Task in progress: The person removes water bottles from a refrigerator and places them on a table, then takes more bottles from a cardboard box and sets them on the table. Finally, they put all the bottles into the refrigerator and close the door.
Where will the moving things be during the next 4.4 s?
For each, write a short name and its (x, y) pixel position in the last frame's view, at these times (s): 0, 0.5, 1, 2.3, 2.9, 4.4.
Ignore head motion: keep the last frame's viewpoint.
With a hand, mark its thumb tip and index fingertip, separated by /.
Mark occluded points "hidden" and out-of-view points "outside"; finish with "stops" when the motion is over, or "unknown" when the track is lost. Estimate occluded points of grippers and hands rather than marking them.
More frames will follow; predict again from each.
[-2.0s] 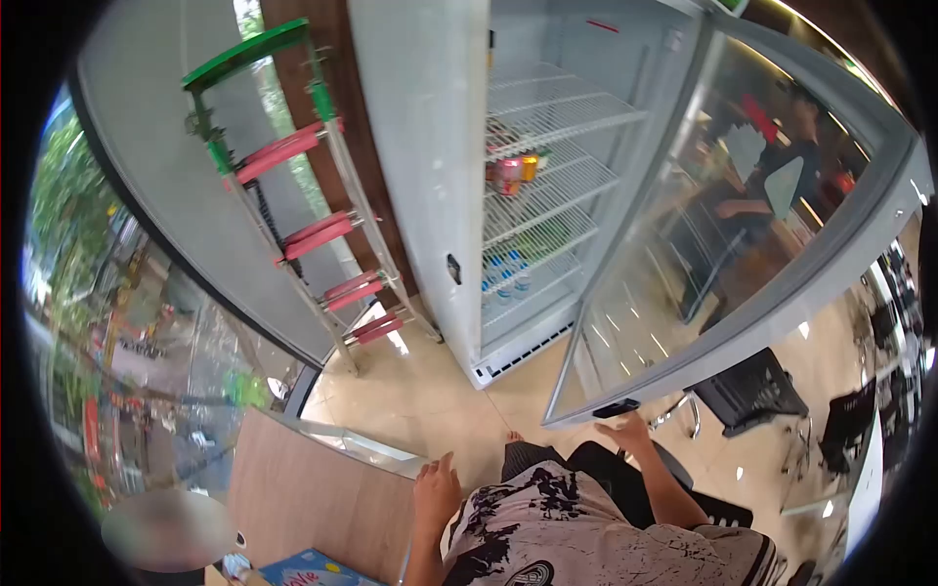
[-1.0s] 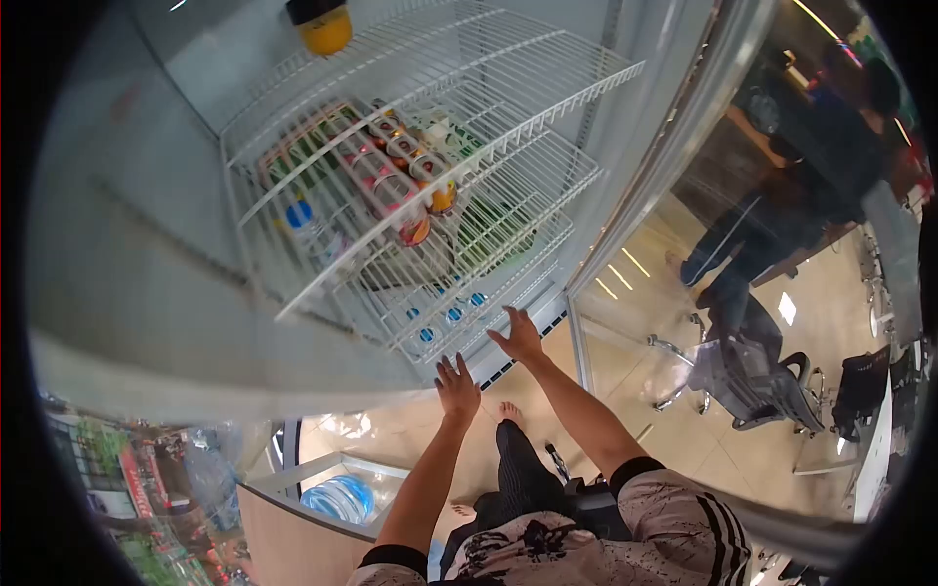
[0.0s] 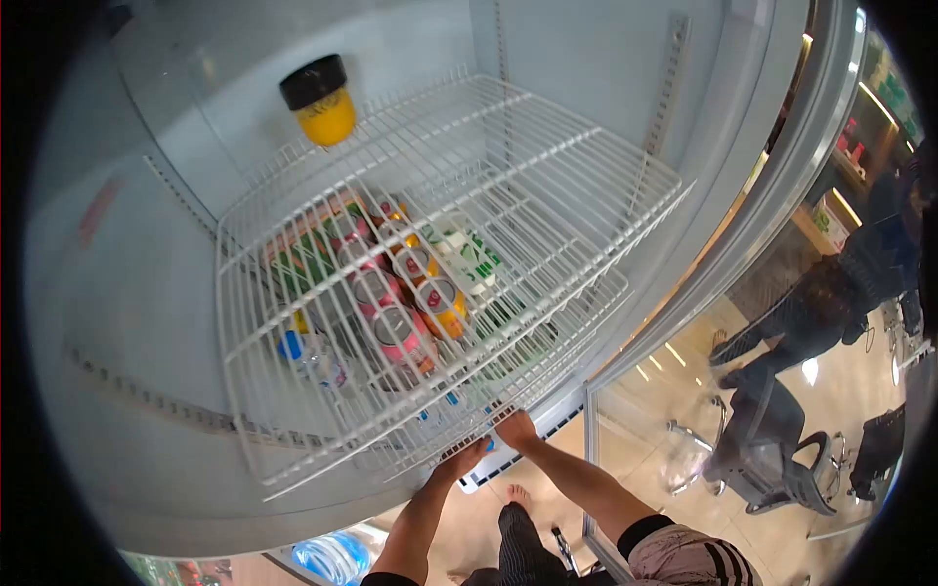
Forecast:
blue-capped water bottle: hidden (518, 460) outside outside stops
blue-capped water bottle: hidden (470, 509) hidden hidden outside outside
blue-capped water bottle: (485, 445) (493, 509) outside outside stops
left hand: (490, 450)/(481, 441) (492, 523)/(486, 506) outside outside outside outside
right hand: (493, 422)/(491, 410) (516, 471)/(516, 454) outside outside (575, 523)/(586, 525) (451, 451)/(455, 437)

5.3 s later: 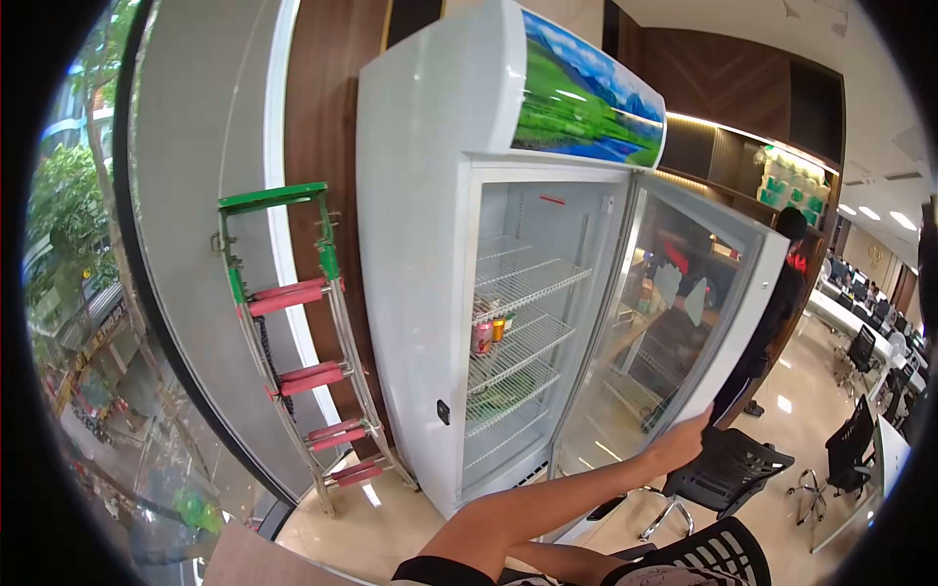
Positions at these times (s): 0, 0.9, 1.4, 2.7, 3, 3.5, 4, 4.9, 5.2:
glass refrigerator door: (671, 330) (475, 492) stops
left hand: (685, 438)/(689, 425) outside outside unknown
right hand: (452, 546)/(461, 527) outside outside outside outside outside outside unknown

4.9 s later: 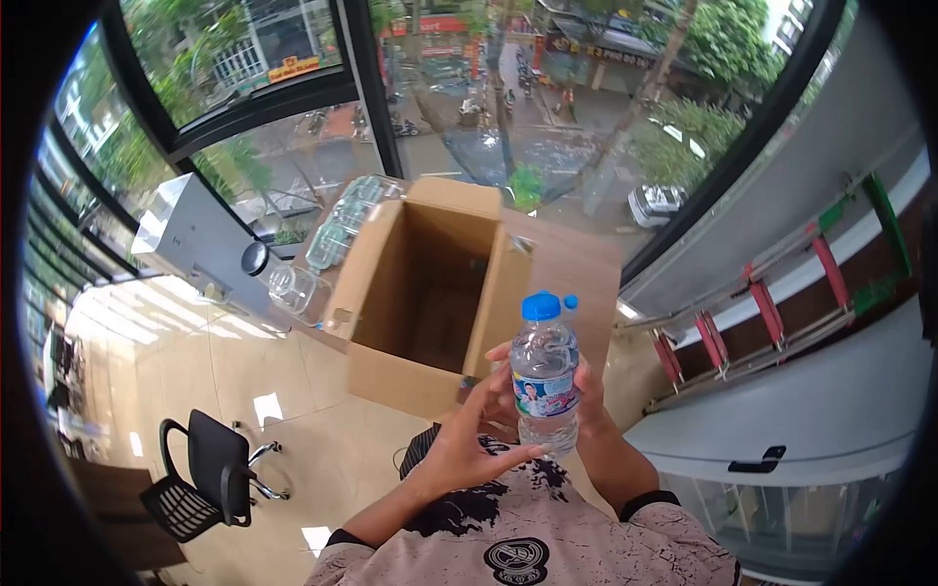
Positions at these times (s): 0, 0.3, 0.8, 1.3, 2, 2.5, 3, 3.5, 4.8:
open cardboard box: (432, 293) (432, 293) (459, 295) (458, 307) (448, 330) (440, 329) (417, 344) (412, 333) (474, 325)
blue-capped water bottle: (545, 375) (400, 306) (420, 311) (450, 356) hidden hidden (437, 363) stops
blue-capped water bottle: (524, 366) (524, 366) (524, 366) (524, 366) (524, 366) (524, 366) (524, 366) (524, 366) (582, 349)
left hand: (536, 448)/(516, 380) (450, 388)/(413, 324) (411, 394)/(411, 362) (397, 386)/(409, 371) (395, 422)/(409, 408) (400, 426)/(406, 421) (389, 439)/(396, 436) (364, 388)/(339, 360) (378, 332)/(366, 302)
right hand: (584, 379)/(511, 344) (420, 325)/(419, 275) (432, 335)/(424, 326) (441, 375)/(448, 374) (430, 388)/(432, 386) (430, 373)/(432, 371) (466, 324)/(487, 294) (461, 372)/(501, 317) (564, 381)/(591, 318)

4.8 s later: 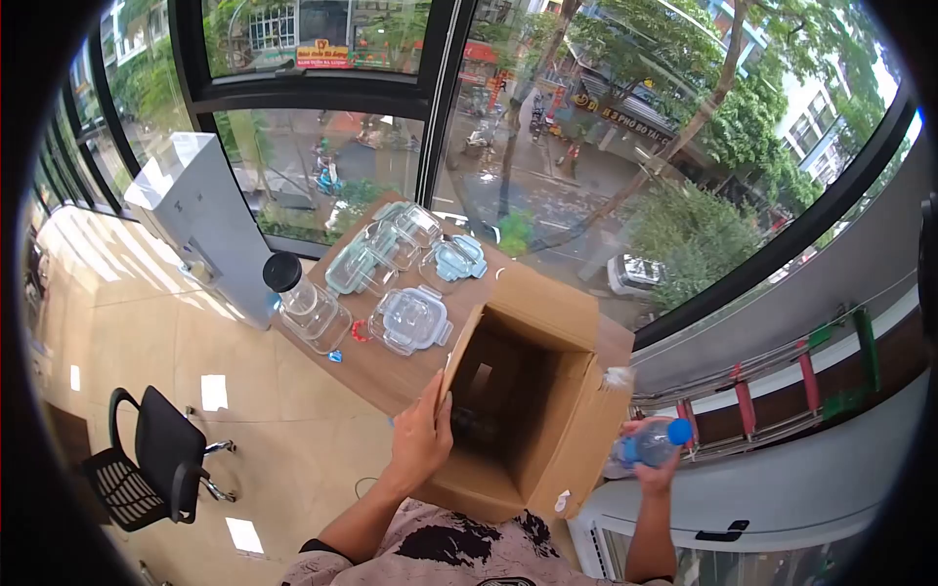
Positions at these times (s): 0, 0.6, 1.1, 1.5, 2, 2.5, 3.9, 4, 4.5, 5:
open cardboard box: (520, 398) (511, 412) (512, 412) (519, 409) (519, 410) (509, 413) (518, 402) (519, 403) (515, 417) (520, 413)
blue-capped water bottle: (648, 444) (512, 445) hidden hidden hidden hidden (481, 402) stops
blue-capped water bottle: (587, 419) (587, 419) (587, 419) (587, 419) (587, 419) (587, 419) (688, 422) (672, 426) (501, 406) (497, 395)
left hand: (450, 404)/(441, 371) (451, 420)/(449, 385) (444, 416)/(439, 381) (445, 419)/(446, 387) (448, 417)/(447, 384) (438, 415)/(434, 385) (442, 408)/(439, 381) (450, 402)/(449, 376) (445, 421)/(441, 388) (441, 432)/(442, 393)
right hand: (631, 468)/(652, 417) (504, 472)/(508, 452) (465, 397)/(471, 381) (473, 387)/(470, 382) (472, 385)/(473, 381) (464, 456)/(465, 432) (667, 452)/(693, 393) (644, 464)/(666, 404) (503, 424)/(496, 396) (471, 382)/(478, 372)

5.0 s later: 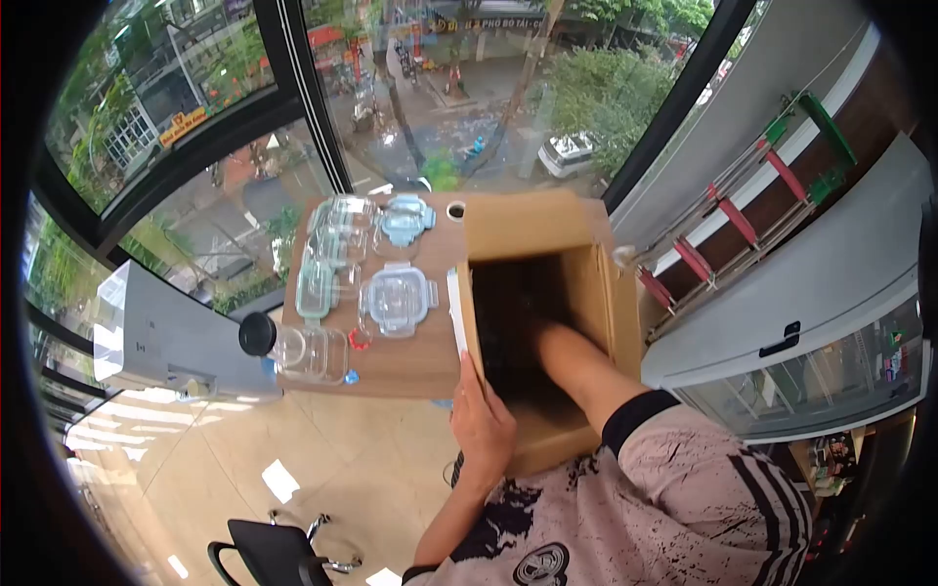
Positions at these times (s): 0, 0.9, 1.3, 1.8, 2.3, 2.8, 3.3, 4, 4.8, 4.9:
open cardboard box: (545, 325) (535, 327) (498, 336) (519, 332) (538, 309) (542, 313) (540, 310) (540, 313) (538, 305) (527, 298)
blue-capped water bottle: (512, 320) (497, 308) stops
blue-capped water bottle: hidden hidden (570, 307) (598, 303) (658, 302) (507, 285) hidden hidden (490, 285) (490, 285)
left hand: (486, 387)/(463, 350) (477, 391)/(455, 359) (463, 391)/(437, 375) (467, 397)/(450, 368) (480, 364)/(462, 329) (478, 350)/(460, 316) (483, 374)/(462, 342) (484, 368)/(464, 335) (475, 344)/(457, 310) (471, 340)/(454, 307)
right hand: (481, 323)/(482, 311) (660, 208)/(642, 208) (558, 324)/(575, 299) (579, 326)/(581, 305) (664, 334)/(627, 284) (528, 301)/(502, 278) (479, 285)/(481, 280) (483, 280)/(479, 275) (519, 266)/(510, 257) (573, 235)/(564, 221)

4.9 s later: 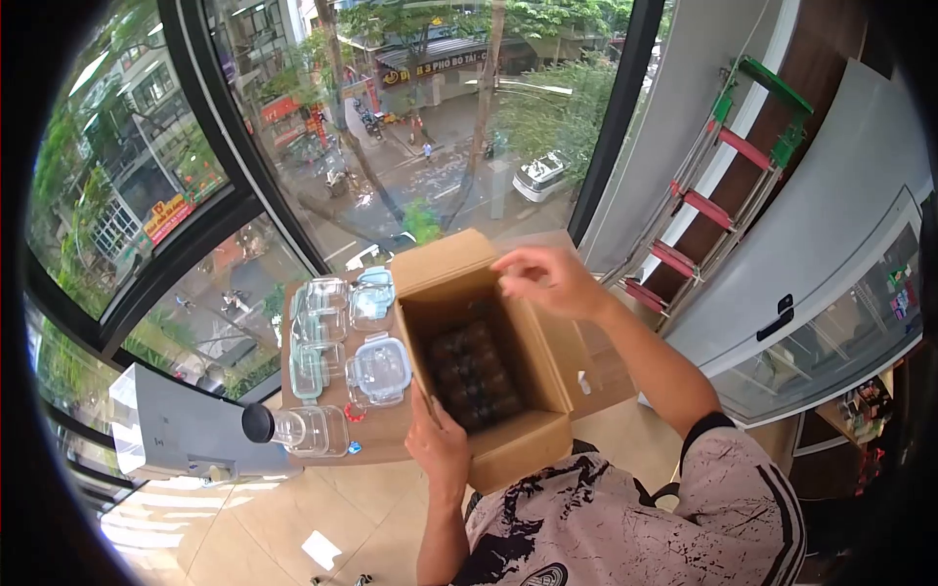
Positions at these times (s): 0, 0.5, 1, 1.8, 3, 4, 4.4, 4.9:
open cardboard box: (481, 359) (474, 350) (471, 339) (472, 339) (474, 337) (466, 332) (472, 333) (464, 325)
blue-capped water bottle: (540, 315) (540, 315) (540, 315) (547, 339) (569, 364) (567, 313) (482, 352) (493, 382)
left hand: (435, 407)/(413, 380) (425, 390)/(411, 370) (415, 380)/(404, 365) (420, 372)/(403, 356) (420, 372)/(405, 352) (444, 377)/(408, 365) (485, 434)/(414, 390) (482, 428)/(421, 387)
right hand: (503, 296)/(495, 283) (585, 351)/(585, 349) (546, 333)/(550, 316) (545, 338)/(547, 325) (562, 381)/(578, 347) (589, 342)/(546, 297) (500, 365)/(475, 340) (491, 397)/(479, 386)

